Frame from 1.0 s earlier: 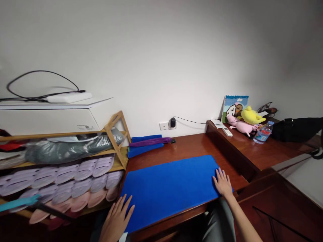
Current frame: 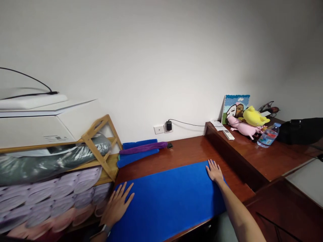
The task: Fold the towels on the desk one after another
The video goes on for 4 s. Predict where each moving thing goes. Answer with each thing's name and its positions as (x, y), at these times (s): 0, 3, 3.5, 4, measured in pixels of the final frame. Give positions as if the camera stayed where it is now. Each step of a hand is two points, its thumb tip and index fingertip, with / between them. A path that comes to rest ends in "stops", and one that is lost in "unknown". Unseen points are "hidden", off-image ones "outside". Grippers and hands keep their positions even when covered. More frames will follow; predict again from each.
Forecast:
blue towel with white tag: (169, 200) (140, 224) (138, 219) (131, 225)

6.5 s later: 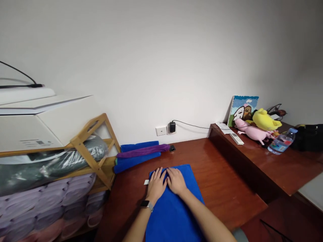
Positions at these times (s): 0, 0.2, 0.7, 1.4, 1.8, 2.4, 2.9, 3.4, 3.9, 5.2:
left hand: (164, 178)/(165, 172) (164, 179)/(163, 171) (164, 182)/(163, 173) (172, 220)/(171, 203) (177, 220)/(176, 204) (172, 224)/(170, 207) (167, 214)/(166, 198) (165, 186)/(161, 177) (161, 182)/(157, 173) (162, 182)/(160, 172)
right hand: (171, 176)/(168, 168) (170, 176)/(170, 168) (176, 175)/(177, 166) (189, 209)/(189, 193) (180, 214)/(180, 198) (184, 215)/(184, 198) (184, 199)/(183, 186) (188, 174)/(190, 166) (184, 175)/(185, 167) (180, 175)/(181, 167)

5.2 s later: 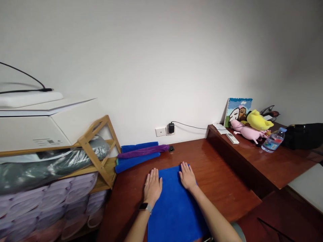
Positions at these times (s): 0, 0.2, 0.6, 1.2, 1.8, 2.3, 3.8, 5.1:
left hand: (162, 181)/(159, 172) (168, 194)/(167, 183) (167, 207)/(164, 192) (172, 223)/(171, 206) (170, 205)/(170, 192) (167, 202)/(168, 188) (167, 196)/(166, 185) (156, 182)/(157, 173)
right hand: (179, 174)/(179, 166) (173, 191)/(171, 181) (185, 196)/(186, 184) (182, 217)/(182, 201) (176, 199)/(176, 186) (177, 196)/(176, 184) (187, 189)/(189, 178) (178, 173)/(178, 165)

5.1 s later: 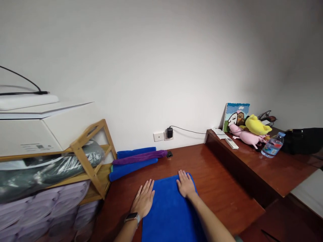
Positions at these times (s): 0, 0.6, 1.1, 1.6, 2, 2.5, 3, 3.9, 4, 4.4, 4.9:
left hand: (154, 190)/(154, 181) (154, 189)/(154, 179) (152, 210)/(155, 196) (154, 208)/(154, 194) (154, 207)/(154, 193) (158, 223)/(161, 206) (161, 224)/(161, 207) (166, 239)/(171, 219) outside/(171, 222) (168, 241)/(169, 219) (169, 241)/(169, 220)
right hand: (176, 180)/(177, 172) (184, 177)/(186, 169) (151, 203)/(151, 190) (183, 190)/(183, 180) (190, 187)/(190, 178) (159, 218)/(158, 203) (176, 213)/(176, 197) (166, 232)/(165, 212) (164, 238)/(162, 219) (185, 224)/(185, 206) (201, 214)/(201, 199)

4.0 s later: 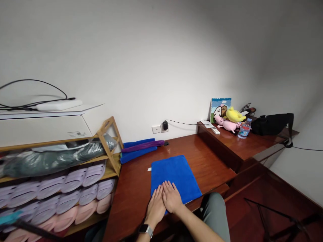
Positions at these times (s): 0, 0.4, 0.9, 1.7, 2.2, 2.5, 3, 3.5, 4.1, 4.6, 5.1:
blue towel with white tag: (173, 179) (173, 179) (173, 179) (173, 179) (173, 179) (173, 179) (175, 181) (185, 174) (188, 153) (192, 149) (190, 144)
left hand: (165, 200)/(168, 188) (166, 197)/(166, 185) (167, 197)/(166, 186) (163, 173)/(163, 166) (163, 173)/(162, 166) (163, 172)/(162, 165) (159, 169)/(160, 165) (137, 177)/(138, 173) (136, 178)/(135, 174) stops
right hand: (162, 192)/(161, 183) (178, 185)/(178, 177) (189, 181)/(190, 172) (165, 168)/(166, 163) (171, 166)/(172, 160) (181, 163)/(182, 157) (175, 183)/(175, 176) (189, 172)/(185, 165) (188, 158)/(188, 155) (184, 158)/(186, 153) (183, 150)/(186, 147)

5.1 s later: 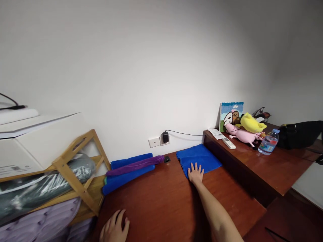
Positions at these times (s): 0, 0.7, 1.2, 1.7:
right hand: (189, 168)/(192, 163) (190, 169)/(192, 164) (191, 155)/(193, 153) (190, 154)/(193, 151)

